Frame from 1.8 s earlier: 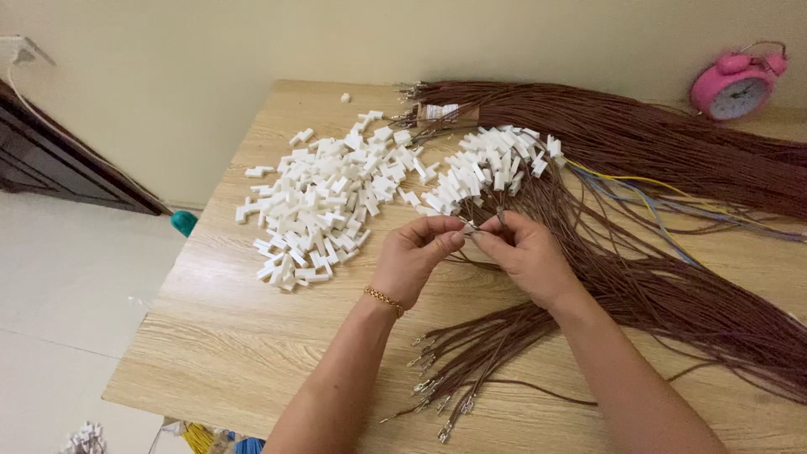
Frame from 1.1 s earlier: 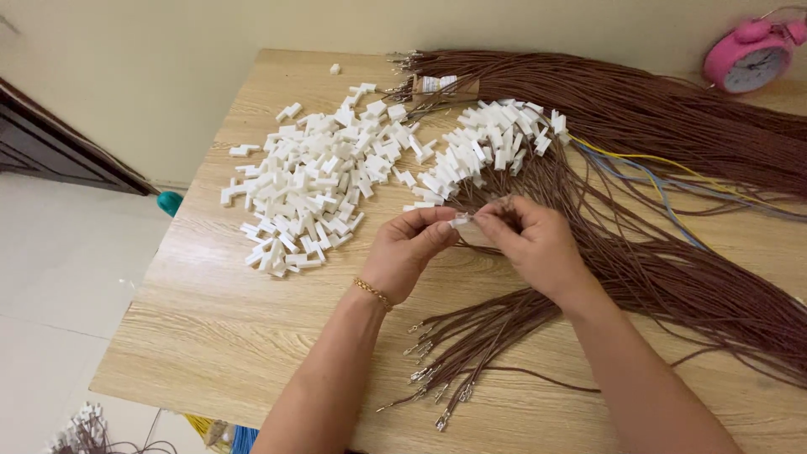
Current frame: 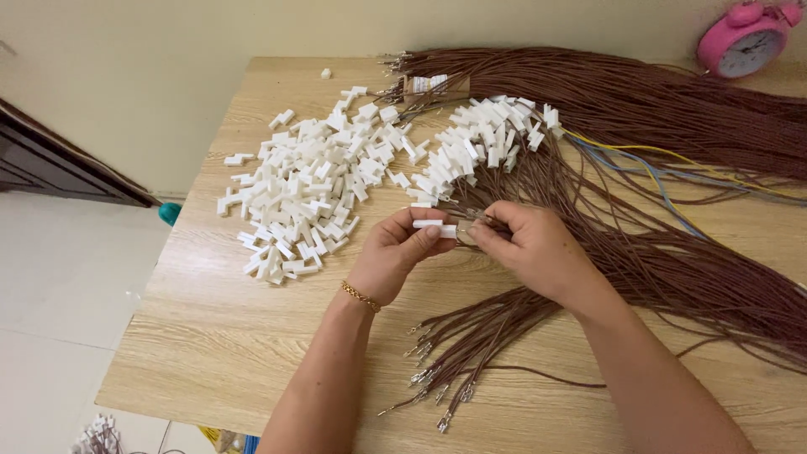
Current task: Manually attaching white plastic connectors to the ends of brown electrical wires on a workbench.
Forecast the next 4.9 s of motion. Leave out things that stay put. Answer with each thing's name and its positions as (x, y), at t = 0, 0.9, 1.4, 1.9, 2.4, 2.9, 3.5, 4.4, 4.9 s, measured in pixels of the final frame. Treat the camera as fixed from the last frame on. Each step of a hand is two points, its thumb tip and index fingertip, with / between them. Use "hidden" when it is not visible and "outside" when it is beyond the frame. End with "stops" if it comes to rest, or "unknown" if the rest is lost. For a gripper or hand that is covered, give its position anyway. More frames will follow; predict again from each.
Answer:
small bunch of brown wires: (494, 226) (484, 231) (535, 205) (527, 203) (510, 217) (504, 223) (503, 228) (490, 236) (486, 243)
left hand: (433, 229)/(444, 218) (440, 229)/(447, 218) (422, 211)/(420, 198) (399, 188)/(401, 173) (445, 224)/(453, 213) (427, 213)/(437, 215) (429, 213)/(440, 218) (437, 218)/(443, 228) (441, 221)/(447, 227)
right hand: (473, 232)/(480, 237) (466, 235)/(477, 239) (525, 185)/(515, 196) (503, 198)/(497, 198) (487, 214)/(485, 212) (480, 226)/(482, 228) (476, 235)/(481, 233) (467, 240)/(479, 233) (464, 243)/(474, 245)

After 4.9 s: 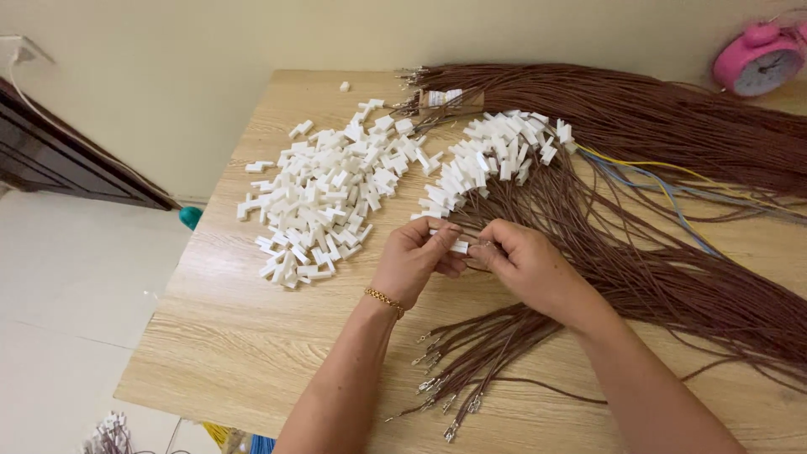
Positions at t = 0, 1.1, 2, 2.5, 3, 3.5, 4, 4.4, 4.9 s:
white plastic connector: hidden hidden (439, 226) (438, 230) (441, 233) (445, 235) (450, 241) hidden hidden
small bunch of brown wires: (494, 251) (540, 201) (504, 244) (492, 247) (489, 252) (487, 253) (483, 257) (492, 233) (513, 224)
left hand: (451, 228)/(457, 234) (419, 167)/(430, 165) (415, 212)/(433, 216) (420, 213)/(429, 220) (432, 216)/(429, 228) (436, 218)/(435, 230) (444, 218)/(447, 232) (428, 157)/(418, 148) (430, 169)/(426, 166)
right hand: (473, 250)/(483, 252) (521, 204)/(514, 201) (477, 243)/(474, 234) (471, 245)/(474, 238) (472, 250)/(476, 241) (469, 248)/(476, 237) (462, 250)/(469, 240) (476, 231)/(472, 214) (497, 221)/(501, 224)

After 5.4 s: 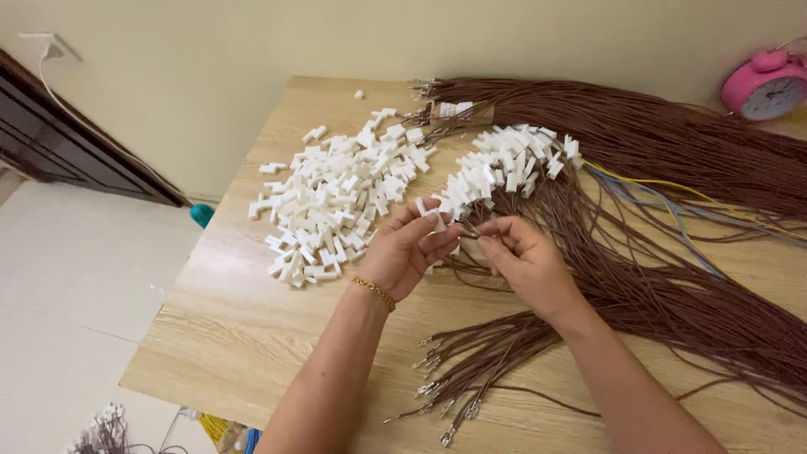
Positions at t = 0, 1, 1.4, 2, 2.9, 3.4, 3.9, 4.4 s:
white plastic connector: (431, 216) (441, 228) (444, 233) (448, 236) (455, 240) hidden hidden hidden
white plastic connector: hidden hidden hidden hidden hidden hidden (427, 188) (443, 226)
small bunch of brown wires: (497, 237) (502, 240) (500, 242) (496, 250) (494, 239) (520, 221) (510, 233) (507, 240)
left hand: (432, 217)/(438, 203) (426, 218)/(433, 218) (431, 220)/(434, 227) (434, 223)/(437, 231) (445, 215)/(442, 220) (429, 164)/(432, 163) (422, 182)/(427, 179) (437, 236)/(442, 213)
right hand: (485, 243)/(479, 237) (481, 240)/(486, 243) (483, 247)/(485, 243) (478, 251)/(484, 245) (484, 241)/(479, 240) (506, 223)/(506, 220) (492, 237)/(486, 226) (488, 239)/(483, 233)

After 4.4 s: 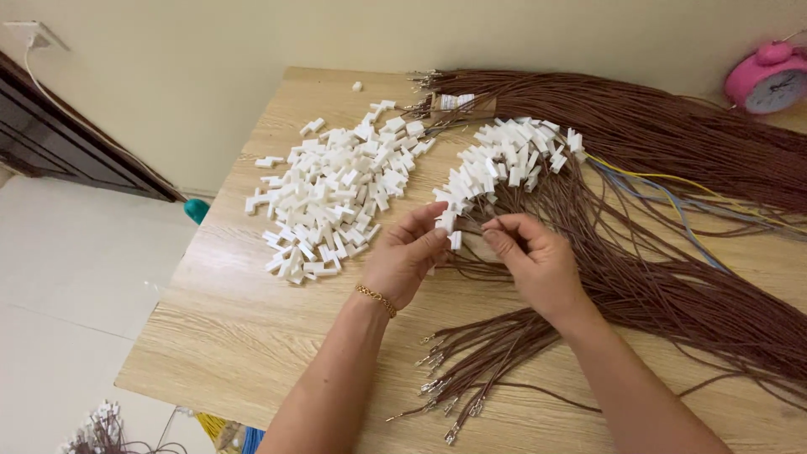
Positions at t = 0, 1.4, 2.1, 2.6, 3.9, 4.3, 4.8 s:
small bunch of brown wires: (511, 237) (500, 249) (495, 249) (494, 245) (503, 238) (497, 245) (499, 246)
left hand: (440, 233)/(444, 210) (448, 233)/(448, 208) (451, 234)/(451, 212) (457, 234)/(456, 208) (433, 213)/(441, 201) stops
right hand: (491, 236)/(486, 230) (483, 250)/(490, 245) (483, 249)/(487, 239) (485, 246)/(486, 237) (487, 240)/(491, 237) (486, 247)/(491, 241) (487, 248)/(491, 246)

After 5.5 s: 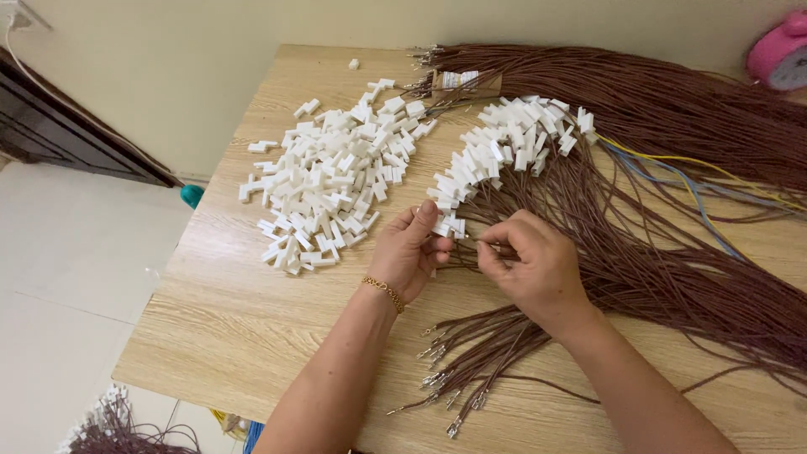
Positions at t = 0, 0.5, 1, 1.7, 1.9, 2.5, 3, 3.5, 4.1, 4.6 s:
white plastic connector: hidden hidden hidden hidden hidden hidden hidden (425, 201) (452, 217) (456, 221)
small bunch of brown wires: hidden hidden hidden hidden (494, 321) (495, 273) (511, 237) (511, 235) (515, 236) (520, 236)
left hand: (426, 203)/(435, 214) (437, 207)/(441, 219) (446, 213)/(447, 226) (431, 195)/(410, 183) (416, 204)/(404, 190) (377, 228)/(367, 215) (390, 215)/(379, 206) (442, 219)/(430, 181) (439, 216)/(445, 217) (445, 217)/(452, 216)
right hand: (480, 247)/(489, 240) (480, 245)/(488, 244) (474, 247)/(482, 242) (489, 329)/(492, 323) (474, 334)/(474, 306) (492, 285)/(491, 280) (500, 243)/(495, 241) (493, 241)/(488, 230) (497, 235)/(494, 234) (499, 241)/(504, 235)

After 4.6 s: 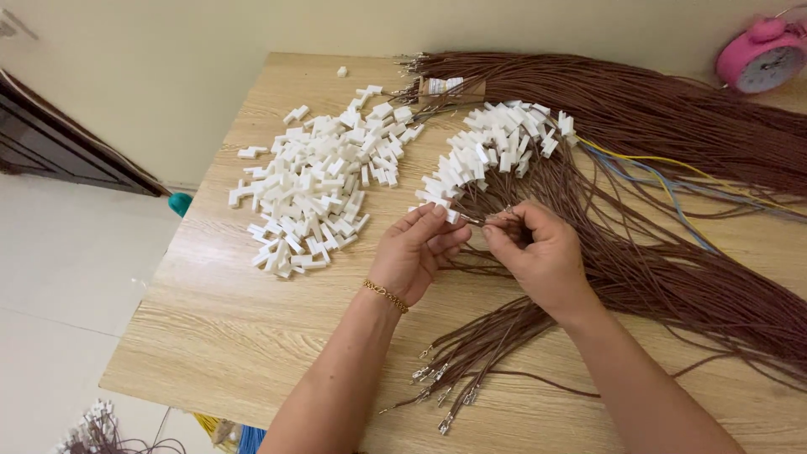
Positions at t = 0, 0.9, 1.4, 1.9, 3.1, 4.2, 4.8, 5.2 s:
white plastic connector: hidden hidden hidden hidden (428, 197) (447, 212) (462, 216) hidden
small bunch of brown wires: (509, 227) (493, 238) (497, 222) (527, 212) (512, 231) (498, 242) (496, 243) (510, 218)
left hand: (437, 210)/(443, 210) (455, 221)/(457, 218) (444, 205)/(432, 198) (408, 185)/(399, 189) (439, 210)/(438, 187) (438, 211)/(440, 205) (459, 222)/(458, 215) (402, 185)/(392, 173)
right hand: (489, 233)/(494, 227) (483, 240)/(489, 232) (489, 226)/(487, 221) (514, 215)/(516, 202) (491, 228)/(492, 225) (480, 242)/(485, 234) (479, 238)/(488, 235) (501, 217)/(496, 211)

